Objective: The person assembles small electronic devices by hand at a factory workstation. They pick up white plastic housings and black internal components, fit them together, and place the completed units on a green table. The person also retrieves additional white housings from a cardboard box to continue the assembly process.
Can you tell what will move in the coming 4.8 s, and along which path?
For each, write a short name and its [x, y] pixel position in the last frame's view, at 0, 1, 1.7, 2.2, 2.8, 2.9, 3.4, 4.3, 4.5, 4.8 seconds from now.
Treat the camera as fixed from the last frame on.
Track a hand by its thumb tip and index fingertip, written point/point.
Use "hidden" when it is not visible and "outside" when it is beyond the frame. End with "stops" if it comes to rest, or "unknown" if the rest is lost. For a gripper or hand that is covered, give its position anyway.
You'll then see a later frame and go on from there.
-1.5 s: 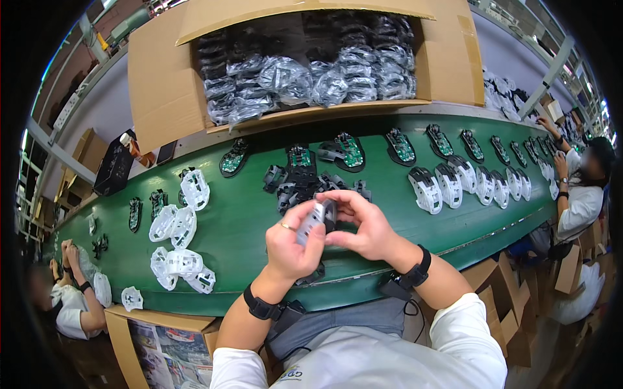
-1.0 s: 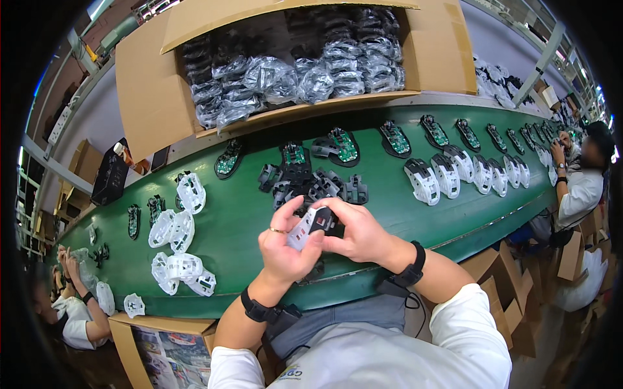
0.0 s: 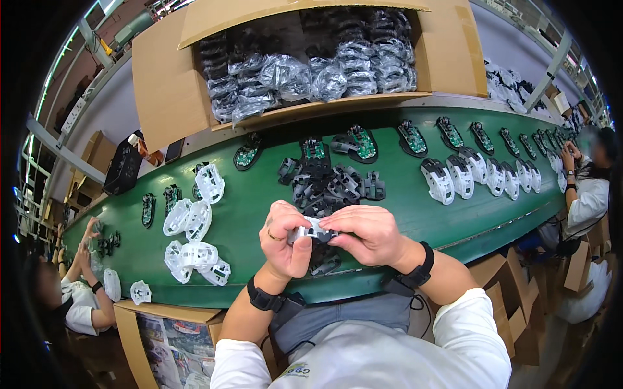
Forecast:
white mouse housing: [308, 231] hidden [428, 195] stops
white mouse housing: [209, 182] [217, 168] [211, 173] [298, 207] [296, 198] [296, 198] [273, 192] [303, 202] [298, 204] [306, 210]
black plastic insert: [325, 234] hidden [427, 176] stops
black plastic insert: hidden hidden hidden hidden hidden hidden [314, 207] [335, 194] [322, 201] [324, 202]
pile of black plastic inserts: [324, 190] [324, 190] [250, 240] [235, 215] stops
left hand: [313, 235]/[307, 220] [238, 177]/[231, 172] [222, 183]/[198, 165] [304, 209]/[294, 194] [308, 206]/[293, 188] [307, 205]/[291, 186] [286, 192]/[269, 180] [315, 209]/[302, 189] [310, 205]/[301, 190] [321, 215]/[307, 195]
right hand: [332, 239]/[329, 226] [354, 160]/[351, 137] [239, 224]/[231, 188] [364, 166]/[358, 159] [342, 223]/[337, 188] [336, 215]/[335, 184] [335, 214]/[316, 206] [334, 214]/[328, 172] [322, 225]/[314, 183] [315, 224]/[317, 185]

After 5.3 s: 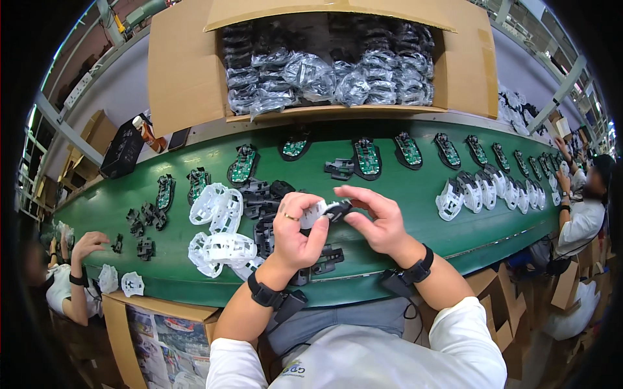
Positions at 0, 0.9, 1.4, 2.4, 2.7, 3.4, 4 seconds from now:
white mouse housing: [319, 212] [411, 203] stops
white mouse housing: [227, 211] [227, 211] [227, 211] [299, 190] [339, 189] [323, 201] [322, 209]
white mouse housing: [231, 248] [237, 250] [219, 245] [185, 234] stops
white mouse housing: [249, 267] [256, 268] [184, 230] [206, 234] stops
white mouse housing: [203, 255] [198, 254] [190, 255] [176, 257] stops
black plastic insert: [338, 209] [417, 187] stops
black plastic insert: [340, 168] [340, 168] [340, 168] [352, 208] [373, 201] [340, 203] [342, 211]
pile of black plastic inserts: [265, 206] [278, 222] [259, 206] [252, 210] stops
left hand: [325, 214]/[318, 203] [260, 280]/[259, 245] [188, 238]/[177, 215] [307, 188]/[300, 170] [341, 193]/[328, 172] [333, 201]/[324, 197] [330, 208]/[327, 198]
right hand: [341, 221]/[341, 187] [311, 302]/[283, 272] [239, 259]/[220, 236] [348, 215]/[348, 191] [363, 207]/[368, 180] [338, 222]/[341, 189] [348, 214]/[347, 191]

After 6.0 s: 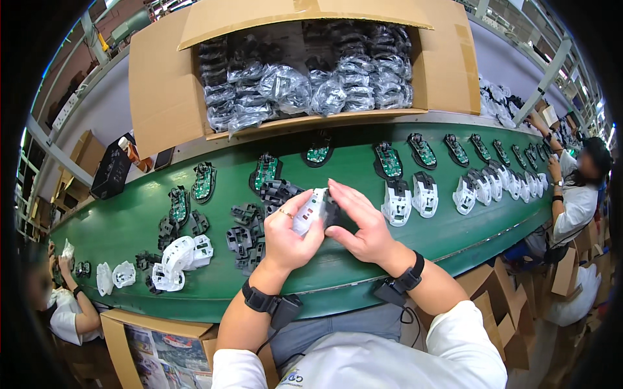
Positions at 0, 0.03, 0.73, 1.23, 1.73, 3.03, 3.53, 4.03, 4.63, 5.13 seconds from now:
white mouse housing: [310, 212] [310, 213] [307, 223] [385, 207] [431, 192] stops
white mouse housing: [178, 254] [178, 254] [178, 254] [178, 254] [177, 229] [338, 208] [342, 214] [360, 200] [404, 202] [404, 202]
white mouse housing: [200, 251] [200, 251] [200, 251] [200, 251] [200, 251] [200, 251] [200, 251] [200, 251] [224, 246] [279, 201]
black plastic insert: [330, 208] [328, 208] [330, 222] [382, 198] [426, 177] stops
black plastic insert: hidden hidden hidden hidden [335, 214] [357, 202] [342, 225] [369, 185] [402, 184] [402, 184]
black plastic insert: hidden hidden hidden hidden hidden hidden hidden hidden [317, 217] [333, 197]
left hand: [319, 220]/[310, 193] [321, 222]/[311, 194] [319, 215]/[312, 209] [258, 202]/[249, 187] [192, 245]/[171, 216] [313, 200]/[317, 195] [340, 226]/[336, 198] [336, 207]/[326, 178] [220, 262]/[206, 236] [290, 204]/[273, 179]
right hand: [327, 232]/[333, 189] [327, 232]/[332, 189] [333, 230]/[331, 211] [383, 179]/[383, 164] [325, 226]/[326, 190] [333, 221]/[338, 187] [341, 229]/[345, 197] [381, 176]/[369, 178] [321, 231]/[314, 218] [343, 184]/[339, 179]

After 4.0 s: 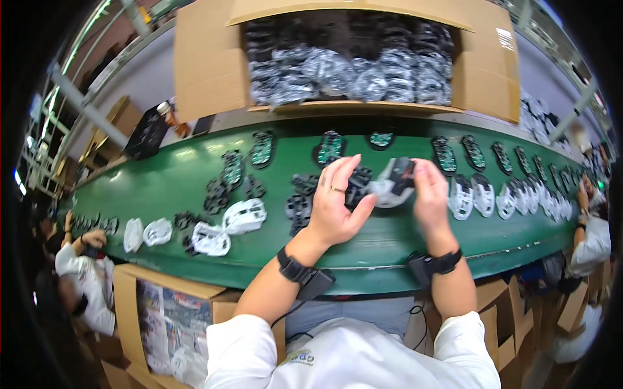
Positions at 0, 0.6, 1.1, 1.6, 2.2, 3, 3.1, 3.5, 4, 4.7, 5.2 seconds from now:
white mouse housing: [391, 187] [437, 193] stops
white mouse housing: [244, 216] [249, 214] [309, 170] [367, 194] [353, 188] [351, 197] [351, 198] [352, 209] [347, 208] [343, 223] [350, 221]
black plastic insert: [402, 172] [436, 176] stops
black plastic insert: hidden [347, 200] [365, 182] [375, 173] [368, 175] [367, 200] [367, 200] [369, 204] [366, 211] [355, 227] [354, 237]
left hand: [367, 190]/[361, 161] [245, 231]/[235, 204] [323, 181]/[309, 155] [377, 218]/[370, 191] [353, 196]/[359, 177] [364, 216]/[349, 183] [365, 217]/[350, 182] [359, 234]/[343, 167] [363, 218]/[360, 191] [344, 226]/[344, 213] [349, 245]/[349, 222]
right hand: [415, 168]/[403, 168] [350, 214]/[344, 200] [377, 171]/[374, 165] [377, 170]/[369, 165] [365, 198]/[371, 161] [352, 226]/[370, 176] [352, 224]/[371, 177] [361, 232]/[365, 177] [344, 229]/[361, 201] [355, 236]/[357, 218] [356, 248]/[356, 225]

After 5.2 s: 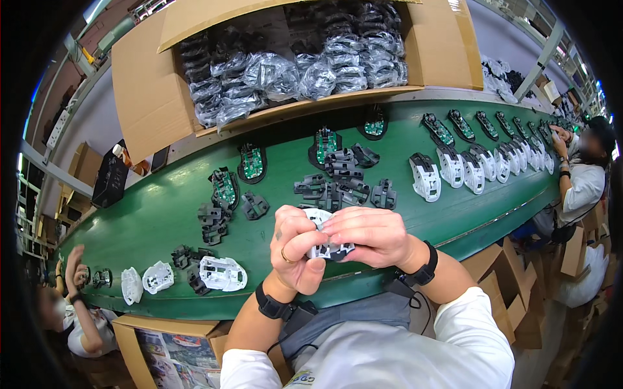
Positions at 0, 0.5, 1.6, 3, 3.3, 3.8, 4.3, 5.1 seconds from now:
white mouse housing: [223, 273] [223, 273] [223, 273] [223, 273] [223, 273] [155, 270] [300, 192] [318, 213]
black plastic insert: [334, 251] [331, 201] hidden hidden hidden hidden hidden hidden
black plastic insert: hidden hidden hidden [238, 177] [284, 182] [320, 207] [334, 181] [334, 206]
pile of black plastic inserts: [339, 183] [339, 183] [269, 219] [184, 241] stops
left hand: [329, 261]/[324, 235] [308, 209]/[311, 184] [317, 265]/[330, 228] [223, 185]/[223, 179] [217, 218]/[209, 217] [165, 271]/[159, 267] [289, 177]/[299, 186] [337, 219]/[318, 217]
right hand: [339, 261]/[332, 238] [350, 194]/[335, 204] [385, 185]/[390, 151] [242, 193]/[245, 184] [279, 166]/[286, 176] [318, 214]/[310, 191] [331, 208]/[331, 161] [324, 230]/[325, 202]

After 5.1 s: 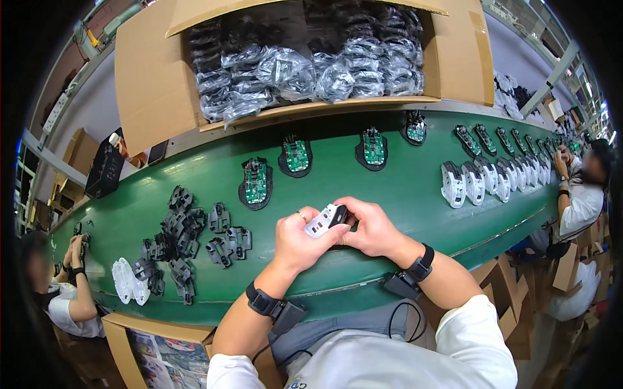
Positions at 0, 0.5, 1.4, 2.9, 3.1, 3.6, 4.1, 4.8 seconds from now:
white mouse housing: [324, 221] [315, 226] [423, 198] stops
white mouse housing: [139, 287] [139, 287] [139, 287] [321, 205] [311, 210] [320, 216] [311, 220] [385, 203]
black plastic insert: [340, 215] [329, 227] [421, 180] stops
black plastic insert: hidden hidden [330, 247] [346, 200] [329, 204] [341, 209] [331, 219] [389, 183]
left hand: [343, 229]/[323, 224] [320, 220]/[318, 217] [319, 244]/[316, 232] [320, 203]/[312, 185] [322, 208]/[313, 192] [332, 213]/[324, 205] [316, 215]/[314, 214] [262, 200]/[260, 194]
right hand: [329, 239]/[331, 210] [336, 230]/[330, 217] [324, 265]/[304, 222] [344, 217]/[344, 174] [335, 227]/[334, 186] [330, 235]/[335, 206] [337, 223]/[329, 209] [329, 238]/[317, 213]

